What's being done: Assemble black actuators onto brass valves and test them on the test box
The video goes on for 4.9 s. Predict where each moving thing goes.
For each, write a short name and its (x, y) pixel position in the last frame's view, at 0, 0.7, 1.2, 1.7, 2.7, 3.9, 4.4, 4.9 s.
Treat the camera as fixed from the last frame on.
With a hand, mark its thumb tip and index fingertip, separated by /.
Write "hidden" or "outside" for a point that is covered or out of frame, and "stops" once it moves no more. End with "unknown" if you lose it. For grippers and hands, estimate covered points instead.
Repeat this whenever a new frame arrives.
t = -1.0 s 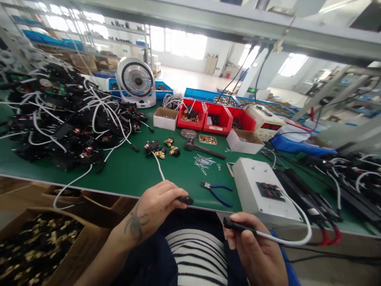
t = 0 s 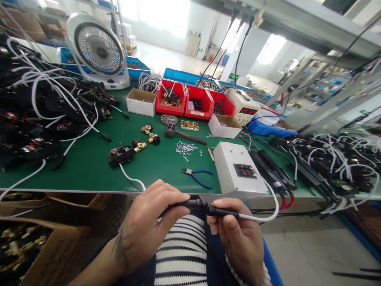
black actuator with white cable: (122, 155) (121, 155) (127, 153) (168, 180) (182, 199) (178, 210) (174, 172) (176, 172)
brass valve with black collar: (139, 145) (139, 145) (139, 145) (139, 145) (139, 145) (139, 145) (140, 144) (166, 171)
white test lead with black connector: (223, 212) (216, 207) (202, 222) hidden hidden hidden hidden hidden
left hand: (187, 205)/(188, 200) (189, 207)/(193, 206) (135, 152)/(120, 144) (174, 200)/(162, 162) (187, 216)/(183, 188) (167, 200)/(174, 207) (146, 144)/(138, 135) (176, 177)/(168, 154)
right hand: (226, 213)/(217, 204) (217, 204)/(205, 200) (242, 171)/(232, 175) (231, 147)/(229, 149) (220, 201)/(186, 170) (167, 236)/(171, 189) (167, 174)/(174, 168) (178, 185)/(180, 169)

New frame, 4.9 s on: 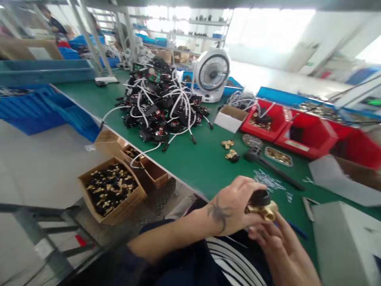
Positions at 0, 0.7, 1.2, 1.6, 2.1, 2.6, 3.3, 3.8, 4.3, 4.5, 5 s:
black actuator with white cable: (253, 207) (254, 209) (248, 193) (277, 207) (317, 227) (316, 226) (341, 266) (252, 202) (249, 200) (247, 200) (274, 222)
brass valve with black collar: (262, 207) outside outside (309, 263) outside (348, 275) hidden (269, 225) (261, 221) (260, 220) (301, 260)
small metal pin: hidden hidden hidden hidden hidden hidden hidden hidden hidden (270, 190) (301, 239)
left hand: (270, 219)/(267, 189) (248, 214)/(253, 198) (259, 202)/(250, 191) (270, 187)/(283, 192) (311, 241)/(328, 220) (324, 271)/(311, 199) outside/(349, 249) (262, 229)/(252, 196) (253, 224)/(246, 192) (254, 224)/(244, 191) (279, 257)/(274, 206)
right hand: (267, 229)/(265, 209) outside/(347, 275) outside/(321, 255) (301, 267)/(279, 235) outside/(305, 253) (330, 271)/(302, 238) outside/(369, 248) (311, 198)/(309, 193) unknown

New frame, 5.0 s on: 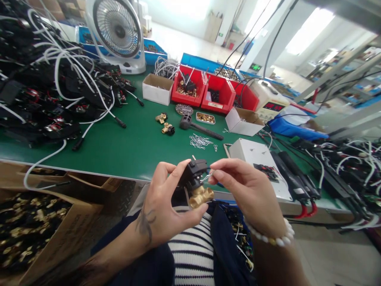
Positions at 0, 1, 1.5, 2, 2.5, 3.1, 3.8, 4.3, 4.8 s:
black actuator with white cable: (193, 173) (192, 176) (185, 166) (184, 167) (185, 166) (184, 168) (185, 164) stops
brass valve with black collar: (201, 195) (198, 198) (190, 179) (188, 181) (188, 180) (187, 182) (189, 178) stops
blue-handled pliers: hidden hidden (205, 171) (227, 163) (277, 148) (204, 175) (199, 169) stops
dark gray mallet: (197, 128) (197, 128) (197, 128) (197, 128) (197, 128) (197, 128) (197, 127) (236, 117) (265, 148)
small metal pin: (206, 177) (194, 184) hidden hidden hidden hidden hidden hidden hidden
left hand: (200, 198)/(191, 159) (196, 203)/(196, 166) (192, 183)/(186, 156) (190, 186)/(185, 157) (189, 185)/(186, 157) (189, 187)/(188, 157) (190, 183)/(184, 156) (188, 182)/(182, 169) (189, 183)/(184, 171)
right hand: (212, 172)/(211, 169) (204, 178)/(199, 182) (207, 179)/(208, 167) (225, 175)/(223, 168) (238, 161)/(239, 154) (217, 174)/(215, 170) (204, 127)/(204, 122) (231, 124)/(226, 141) (250, 163)/(245, 179)

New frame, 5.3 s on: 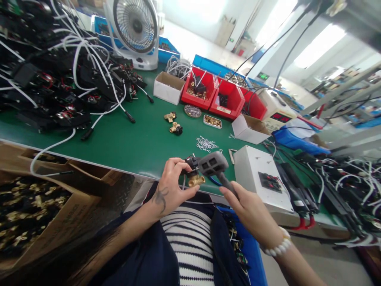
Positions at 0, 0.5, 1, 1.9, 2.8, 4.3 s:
dark gray mallet: (220, 175) (243, 167) (292, 154) (221, 172) (253, 165) (210, 175)
left hand: (196, 185)/(191, 170) (197, 185)/(193, 157) stops
right hand: (234, 180)/(242, 196) (245, 177)/(249, 195) (264, 166)/(255, 185) (228, 180)/(240, 196) (234, 175)/(240, 192) (221, 177)/(231, 191)

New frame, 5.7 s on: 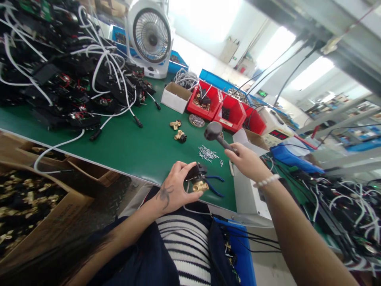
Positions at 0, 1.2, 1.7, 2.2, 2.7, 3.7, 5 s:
black actuator with white cable: (196, 172) (236, 193) (202, 179) (186, 166) (194, 167) (196, 165) (200, 166)
brass valve with black collar: (200, 186) (237, 224) (209, 200) (185, 180) (187, 178) (186, 178) hidden
blue-handled pliers: (211, 181) (211, 181) (211, 181) (204, 179) (217, 190) (237, 178) (228, 184)
dark gray mallet: (222, 141) (208, 139) stops
left hand: (201, 191)/(198, 163) (223, 204)/(228, 205) (213, 210)/(195, 159) (185, 179)/(190, 153) (191, 179)/(188, 155) (190, 182)/(192, 166) (202, 177)/(196, 160)
right hand: (224, 150)/(226, 153) (243, 208)/(242, 184) (219, 182)/(203, 171) (206, 190)/(210, 177) (223, 201)/(222, 192) (226, 181)/(222, 175) (222, 185)/(220, 185)

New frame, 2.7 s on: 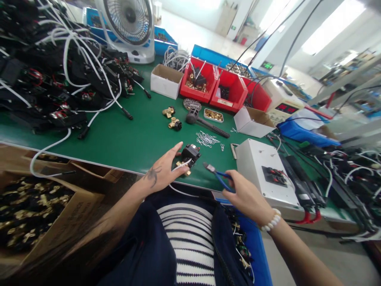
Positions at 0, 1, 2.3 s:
blue-handled pliers: (218, 176) (239, 161) (230, 168)
left hand: (188, 167)/(182, 142) (187, 171)/(189, 154) (200, 164)/(192, 147)
right hand: (225, 186)/(223, 176) (225, 164)/(220, 159) (220, 170)/(219, 170)

